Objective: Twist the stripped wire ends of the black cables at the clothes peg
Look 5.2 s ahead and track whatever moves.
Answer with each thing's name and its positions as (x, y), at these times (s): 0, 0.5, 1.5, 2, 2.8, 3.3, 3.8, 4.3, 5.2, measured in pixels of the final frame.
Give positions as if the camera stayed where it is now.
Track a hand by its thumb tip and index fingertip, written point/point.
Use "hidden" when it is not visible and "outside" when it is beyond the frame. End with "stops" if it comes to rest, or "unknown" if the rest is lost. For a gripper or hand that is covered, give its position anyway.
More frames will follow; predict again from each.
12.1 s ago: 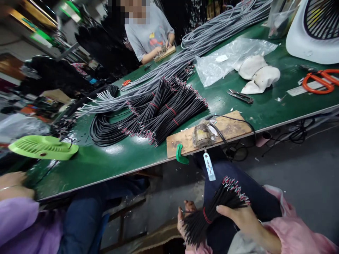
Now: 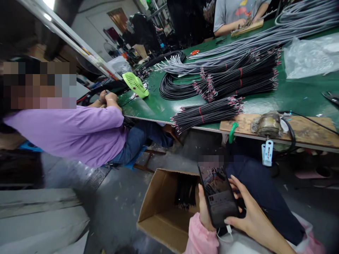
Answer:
black smartphone: (218, 193) (225, 196) (223, 194) (225, 193) (228, 196) (227, 197) (222, 193) stops
left hand: (202, 182)/(234, 186) (210, 186)/(234, 186) (209, 181)/(233, 183) (210, 182)/(237, 184) (213, 183)/(236, 186) (212, 183)/(235, 186) (209, 181)/(235, 185) stops
right hand: (230, 212)/(230, 178) (226, 192)/(228, 173) (224, 207)/(229, 170) (228, 201)/(233, 172) (232, 206)/(226, 191) (232, 218)/(224, 205) (236, 210)/(238, 186) (235, 209)/(234, 188) (250, 189)/(249, 176)

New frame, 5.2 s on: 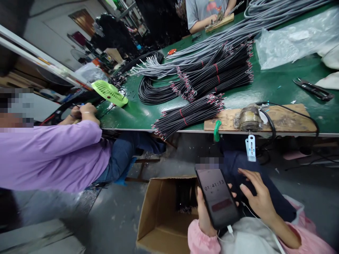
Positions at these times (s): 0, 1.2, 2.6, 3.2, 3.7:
left hand: (201, 185)/(229, 185) (200, 184)/(227, 183) (201, 186)/(231, 187) (198, 187)/(224, 184) (195, 190)/(222, 187)
right hand: (242, 185)/(239, 172) (238, 180)/(235, 177) (237, 181)/(233, 179) stops

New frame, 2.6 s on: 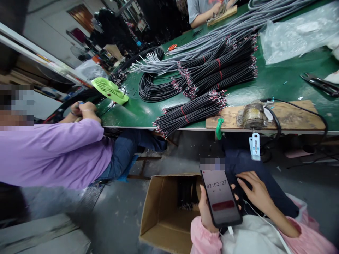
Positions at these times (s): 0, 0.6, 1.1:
left hand: (202, 184)/(233, 186) (199, 186)/(225, 183) (197, 188)/(224, 186)

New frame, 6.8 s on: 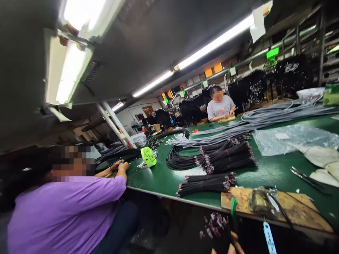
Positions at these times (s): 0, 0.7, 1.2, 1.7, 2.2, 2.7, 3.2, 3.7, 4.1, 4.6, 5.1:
bundle of black cables with red band: (219, 219) outside outside outside outside outside outside outside outside outside outside

